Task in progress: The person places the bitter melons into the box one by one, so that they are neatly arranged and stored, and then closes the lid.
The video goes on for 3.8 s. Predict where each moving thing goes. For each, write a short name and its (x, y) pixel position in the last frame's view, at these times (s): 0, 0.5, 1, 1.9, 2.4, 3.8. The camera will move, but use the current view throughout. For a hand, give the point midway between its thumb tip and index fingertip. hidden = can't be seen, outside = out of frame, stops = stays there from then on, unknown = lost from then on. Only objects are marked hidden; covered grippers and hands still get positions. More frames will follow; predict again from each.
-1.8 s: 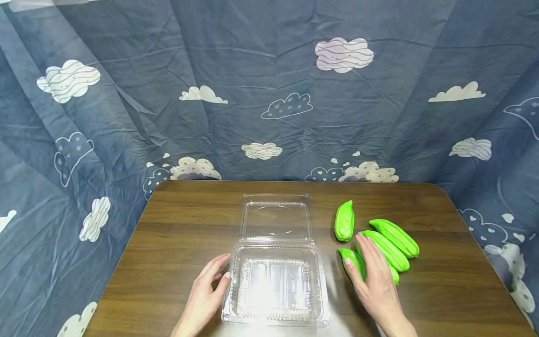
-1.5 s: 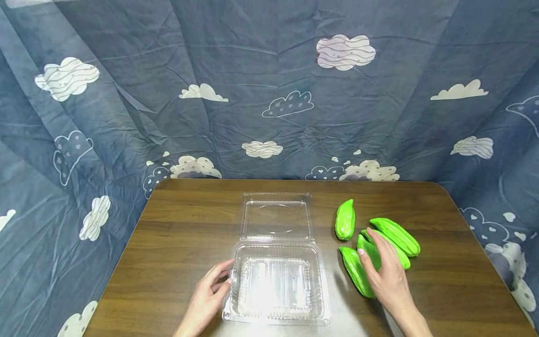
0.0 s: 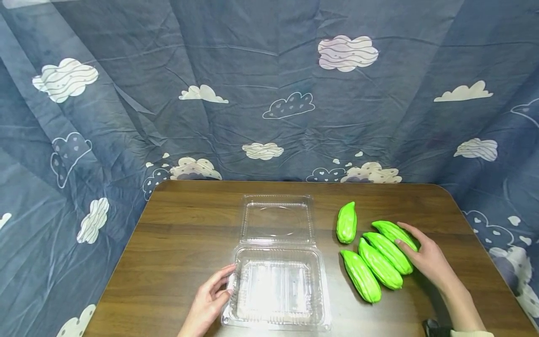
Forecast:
green bitter melon: (397, 236) (398, 234) (405, 233) (390, 241) (363, 257) (268, 282)
right hand: (403, 229) (403, 229) (411, 226) (396, 236) (367, 249) (281, 274)

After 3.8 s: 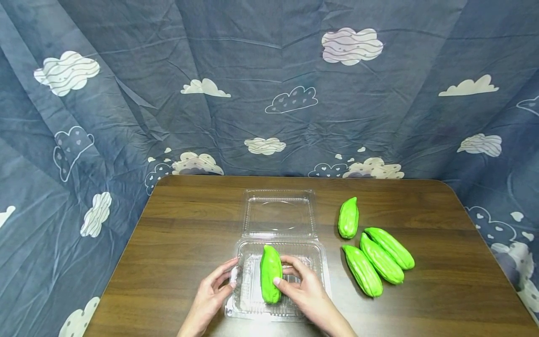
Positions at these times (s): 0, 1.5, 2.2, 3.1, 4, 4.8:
green bitter melon: (270, 275) (249, 278) stops
right hand: (284, 268) (263, 268) (268, 268) (307, 275) (377, 254) (402, 240)

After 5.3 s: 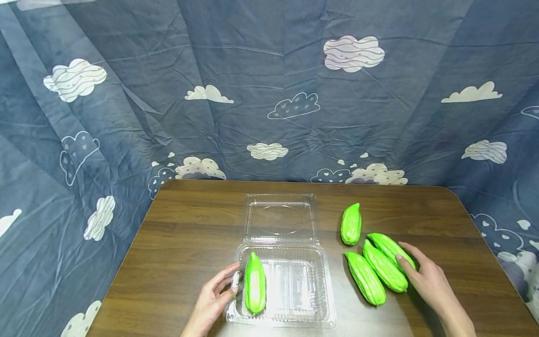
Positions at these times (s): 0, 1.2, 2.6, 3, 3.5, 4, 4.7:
green bitter melon: (392, 253) (394, 249) (330, 267) (311, 270) (293, 274) (279, 281) (273, 284)
right hand: (404, 247) (406, 248) (343, 265) (325, 263) (305, 267) (290, 272) (284, 272)

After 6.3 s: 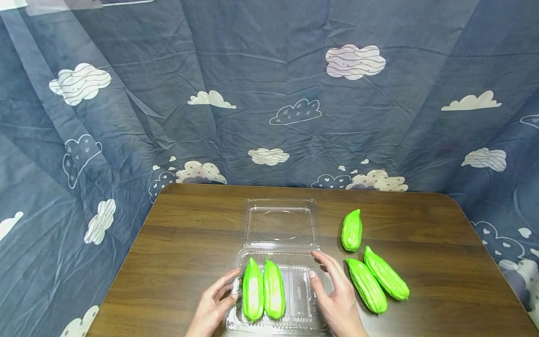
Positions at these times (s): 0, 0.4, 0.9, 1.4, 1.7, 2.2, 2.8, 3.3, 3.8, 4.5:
green bitter melon: (387, 274) (387, 274) (387, 274) (387, 274) (385, 272) (387, 272) (389, 270) (370, 270) (352, 268) (326, 273)
right hand: (318, 261) (345, 257) (377, 255) (388, 264) (391, 268) (393, 269) (394, 268) (378, 267) (359, 268) (334, 273)

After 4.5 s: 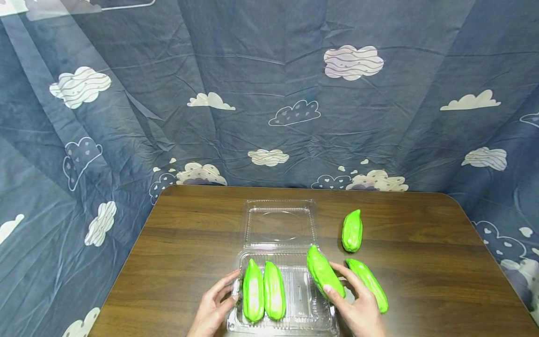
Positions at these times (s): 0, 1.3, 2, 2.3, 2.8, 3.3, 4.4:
green bitter melon: (324, 273) (291, 282) (292, 284) (290, 285) (290, 289) stops
right hand: (334, 273) (302, 274) (301, 274) (300, 275) (300, 277) (299, 277) (303, 273)

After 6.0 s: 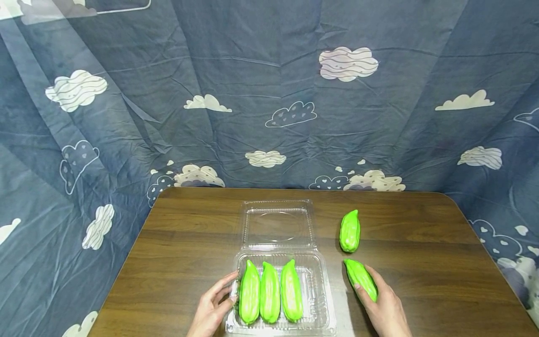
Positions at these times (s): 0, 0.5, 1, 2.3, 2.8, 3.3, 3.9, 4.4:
green bitter melon: (361, 281) (360, 284) (353, 282) (311, 287) (309, 290) stops
right hand: (368, 272) (365, 274) (359, 270) (318, 276) (316, 277) (314, 284) (336, 269) (360, 240)

